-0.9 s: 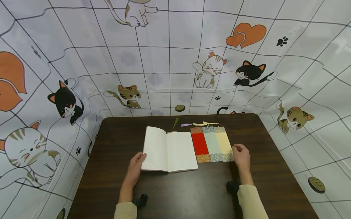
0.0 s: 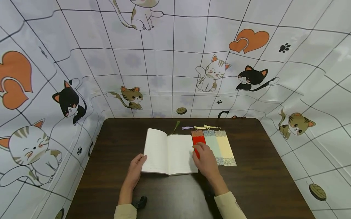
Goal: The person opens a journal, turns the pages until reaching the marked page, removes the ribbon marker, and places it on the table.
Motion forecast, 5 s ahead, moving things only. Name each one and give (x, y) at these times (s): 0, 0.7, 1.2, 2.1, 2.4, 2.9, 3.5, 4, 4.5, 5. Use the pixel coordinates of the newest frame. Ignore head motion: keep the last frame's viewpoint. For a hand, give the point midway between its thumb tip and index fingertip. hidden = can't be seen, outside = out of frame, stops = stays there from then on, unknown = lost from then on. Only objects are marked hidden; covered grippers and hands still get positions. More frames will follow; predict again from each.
right hand: (191, 149) (171, 165) (172, 166) (177, 169) (181, 163) (178, 152) (160, 158) (156, 168) (166, 164) (175, 165)

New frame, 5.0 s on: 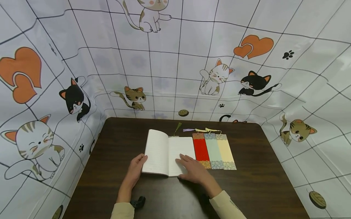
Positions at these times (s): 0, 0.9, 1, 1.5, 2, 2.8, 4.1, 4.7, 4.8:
right hand: (176, 167) (182, 165) (183, 161) (175, 153) (158, 170) (170, 166) (181, 170) (182, 157) (183, 151)

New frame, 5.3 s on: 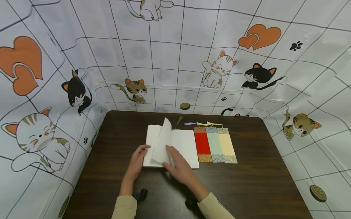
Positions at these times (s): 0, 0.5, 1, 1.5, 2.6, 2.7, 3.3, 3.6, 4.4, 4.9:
right hand: (163, 154) (168, 157) (177, 161) (177, 162) (182, 166) (183, 164) (179, 149) (162, 160) (180, 154) (178, 151)

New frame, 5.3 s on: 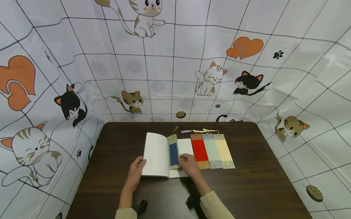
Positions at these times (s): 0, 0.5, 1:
open white journal: (168, 158) (170, 157) (175, 156)
dark blue bookmark with green tassel: (174, 153) (194, 144) (221, 142)
left hand: (145, 158) (148, 149) (162, 145)
right hand: (176, 158) (196, 151) (225, 148)

